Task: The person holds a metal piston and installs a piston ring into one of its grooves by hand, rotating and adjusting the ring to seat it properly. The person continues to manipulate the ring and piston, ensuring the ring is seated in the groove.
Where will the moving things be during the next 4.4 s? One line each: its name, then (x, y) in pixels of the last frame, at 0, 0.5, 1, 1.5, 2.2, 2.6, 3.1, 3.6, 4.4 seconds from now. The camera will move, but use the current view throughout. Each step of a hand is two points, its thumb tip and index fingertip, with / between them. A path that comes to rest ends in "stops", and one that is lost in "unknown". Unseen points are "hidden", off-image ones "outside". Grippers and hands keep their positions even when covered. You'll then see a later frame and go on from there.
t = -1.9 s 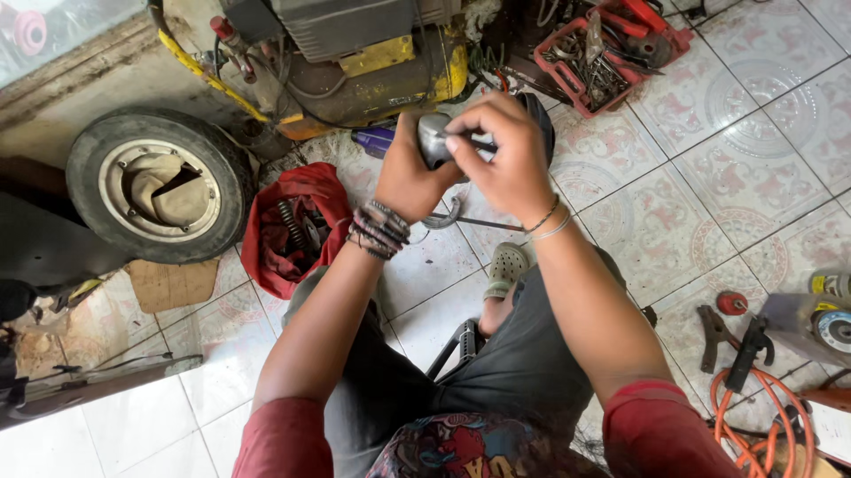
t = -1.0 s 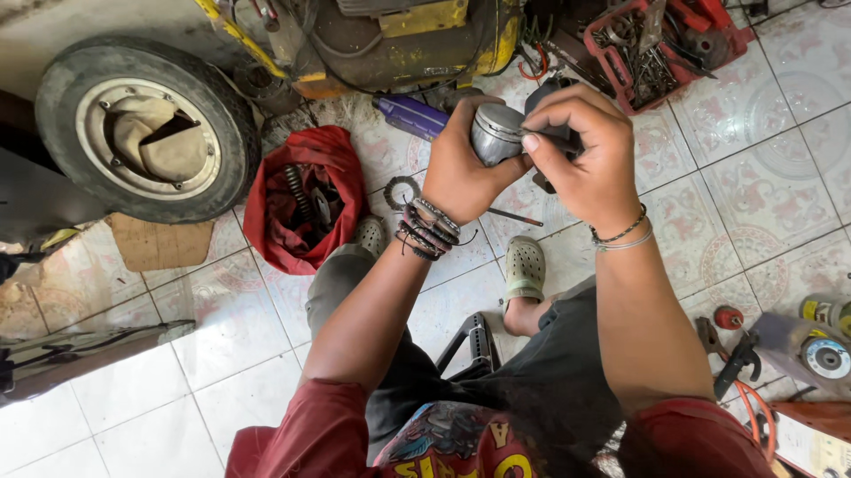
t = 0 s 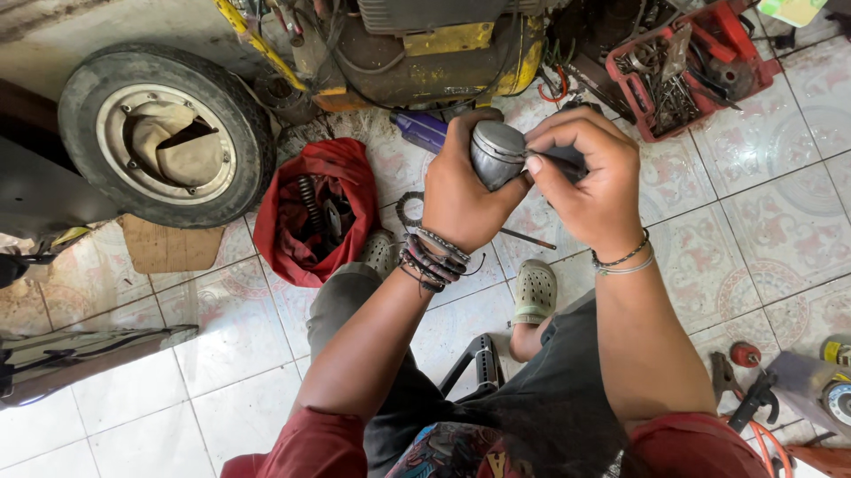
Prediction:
silver metal piston: (497, 153) (506, 154) (509, 155) (512, 155) (516, 163) (513, 164) (518, 167) stops
small thin dark metal tool: (556, 163) (556, 164) (555, 151) (554, 153) (560, 161) (572, 169) (582, 171) stops
left hand: (529, 174)/(492, 115) (527, 175)/(493, 116) (534, 182)/(521, 132) (541, 178)/(520, 138) (546, 187)/(536, 157) (546, 187)/(521, 154) (554, 190)/(534, 159) (551, 192)/(525, 155) (552, 189)/(524, 150)
right hand: (528, 151)/(534, 149) (528, 153)/(532, 150) (555, 152)/(559, 148) (555, 152)/(558, 151) (554, 156)/(557, 157) (549, 160)/(555, 158) (556, 160)/(561, 160) stops

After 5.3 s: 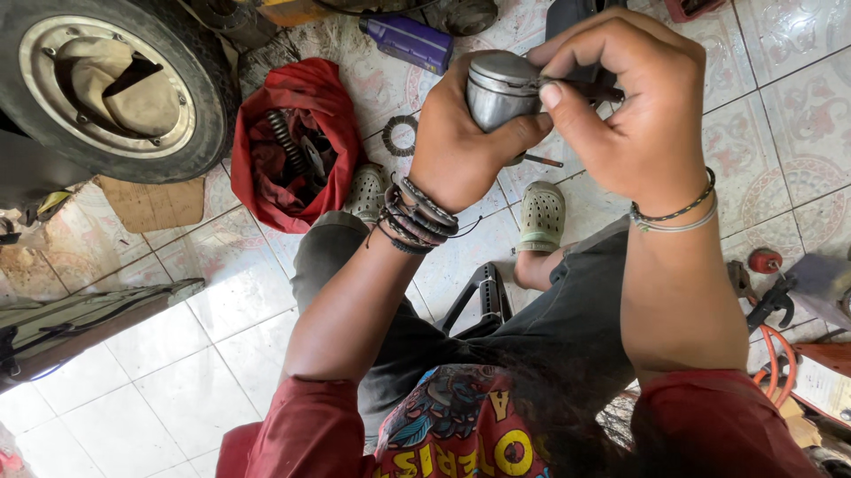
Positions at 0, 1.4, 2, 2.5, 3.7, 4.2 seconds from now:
silver metal piston: (504, 89) (505, 90) (503, 89) (507, 81) (519, 95) (534, 110)
small thin dark metal tool: (585, 89) (583, 87) (574, 93) (584, 56) (598, 58) (596, 64)
left hand: (547, 121)/(518, 72) (548, 115)/(512, 65) (534, 116)/(505, 57) (548, 117)/(524, 61) (558, 140)/outside (570, 162)/outside
right hand: (547, 75)/(555, 79) (547, 78)/(557, 80) (543, 86)/(551, 84) (579, 55)/(587, 50) (551, 105)/(536, 44) (574, 134)/(533, 61)

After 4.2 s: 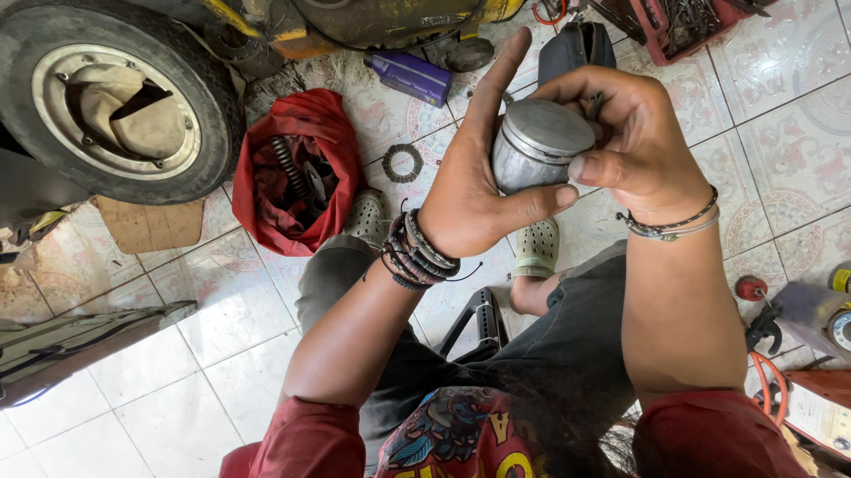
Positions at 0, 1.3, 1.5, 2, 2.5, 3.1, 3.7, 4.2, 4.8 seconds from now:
silver metal piston: (539, 143) (528, 136) (533, 144) (548, 171) (541, 127) (501, 128) (497, 135) (499, 136) (502, 145)
small thin dark metal tool: (594, 105) (593, 106) (592, 102) hidden hidden (577, 103) (576, 101) (585, 110) (585, 114)
left hand: (573, 191)/(514, 37) (563, 174)/(503, 32) (558, 191)/(521, 45) (568, 220)/(538, 59) (555, 161)/(517, 46) (498, 117)/(495, 92) (487, 125)/(491, 94) (498, 123)/(494, 97) (500, 144)/(496, 105)
right hand: (576, 166)/(536, 100) (567, 151)/(537, 98) (593, 158)/(540, 73) (586, 205)/(522, 125) (585, 157)/(563, 73) (515, 183)/(532, 77) (515, 198)/(537, 69) (511, 180)/(543, 100) (525, 198)/(550, 106)

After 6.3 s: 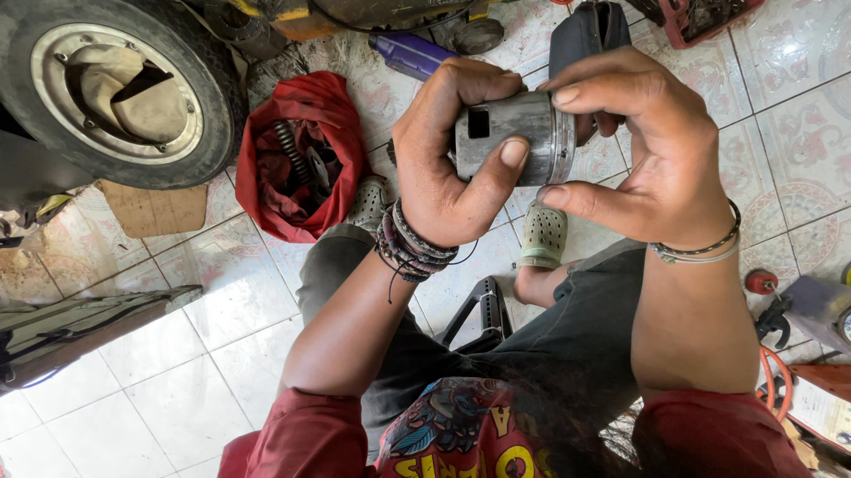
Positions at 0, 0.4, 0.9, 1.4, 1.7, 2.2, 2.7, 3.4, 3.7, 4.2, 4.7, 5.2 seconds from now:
silver metal piston: (515, 138) (508, 133) (514, 136) (505, 135) (508, 133) (507, 138) (502, 132) (504, 123) (510, 125) (508, 116) (521, 105) (538, 108)
left hand: (515, 141)/(512, 93) (506, 133)/(500, 85) (510, 136)/(508, 87) (498, 133)/(498, 87) (503, 129)/(504, 87) (499, 134)/(501, 90) (499, 124)/(495, 87) (499, 116)/(492, 79) (506, 127)/(497, 82) (509, 119)/(494, 81) (522, 109)/(509, 54) (536, 89)/(529, 57)
right hand: (540, 190)/(568, 104) (541, 187)/(565, 81) (544, 183)/(570, 98) (537, 189)/(554, 77) (540, 183)/(560, 80) (539, 194)/(555, 87) (543, 200)/(555, 78) (545, 172)/(549, 51) (542, 170)/(542, 62) (550, 154)/(542, 47) (548, 126)/(541, 28) (577, 110)/(556, 33)

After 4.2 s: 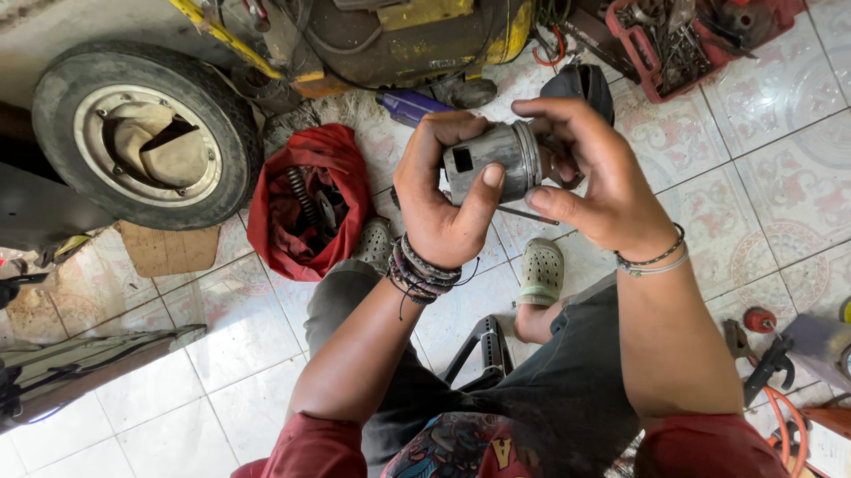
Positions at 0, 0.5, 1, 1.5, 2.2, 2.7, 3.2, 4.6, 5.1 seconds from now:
silver metal piston: (493, 163) (504, 155) (519, 157) (529, 232) (500, 204) (503, 205) (515, 189) (486, 198) (483, 194)
left hand: (493, 166)/(480, 136) (505, 158)/(493, 115) (516, 142)/(510, 117) (528, 205)/(531, 185) (492, 167)/(499, 168) (495, 172)/(500, 175) (496, 151)/(512, 157) (467, 155)/(481, 163) (461, 151)/(474, 157)
right hand: (531, 195)/(520, 109) (528, 172)/(518, 95) (550, 159)/(530, 99) (559, 259)/(556, 219) (511, 245)/(528, 173) (514, 240)/(531, 172) (513, 218)/(532, 152) (511, 194)/(494, 193) (512, 181)/(495, 181)

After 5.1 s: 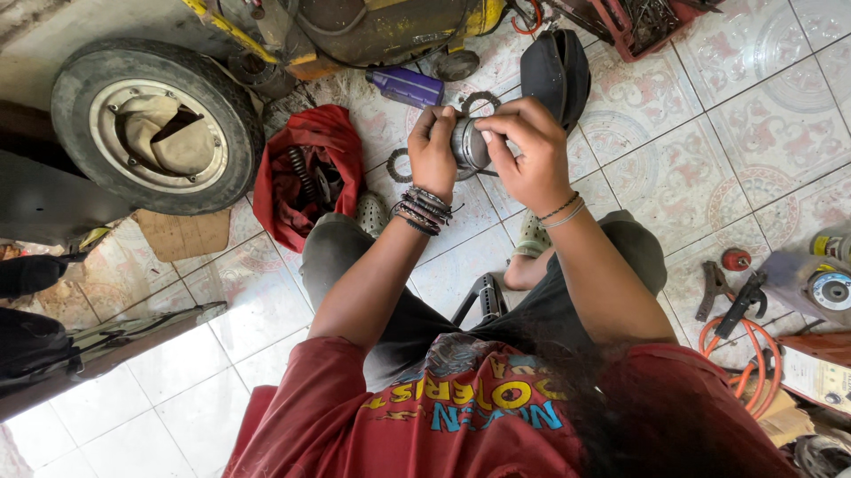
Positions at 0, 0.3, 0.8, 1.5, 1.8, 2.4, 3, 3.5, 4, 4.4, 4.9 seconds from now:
silver metal piston: (469, 143) (466, 140) (464, 137) (467, 132) (462, 136) (459, 136) (459, 130) (441, 121) (501, 123) (502, 138) (491, 132)
small thin dark metal tool: hidden hidden hidden hidden hidden hidden (504, 114) (490, 125) (543, 96) (535, 99) (528, 117)
left hand: (449, 110)/(461, 115) (444, 110)/(456, 116) (443, 107)/(454, 114) (443, 103)/(452, 114) (440, 107)/(452, 113) (437, 108)/(449, 113) (431, 100)/(454, 105) (410, 93)/(430, 100) (504, 147)/(494, 89) (528, 162)/(507, 106) (508, 148)/(493, 101)
right hand: (491, 125)/(477, 126) (487, 121)/(473, 122) (481, 129)/(467, 131) (492, 124)/(477, 117) (482, 130)/(465, 128) (482, 125)/(465, 124) (500, 112)/(491, 105) (487, 129)/(473, 124) (538, 99)/(534, 82) (529, 103)/(525, 85) (518, 110)/(507, 99)

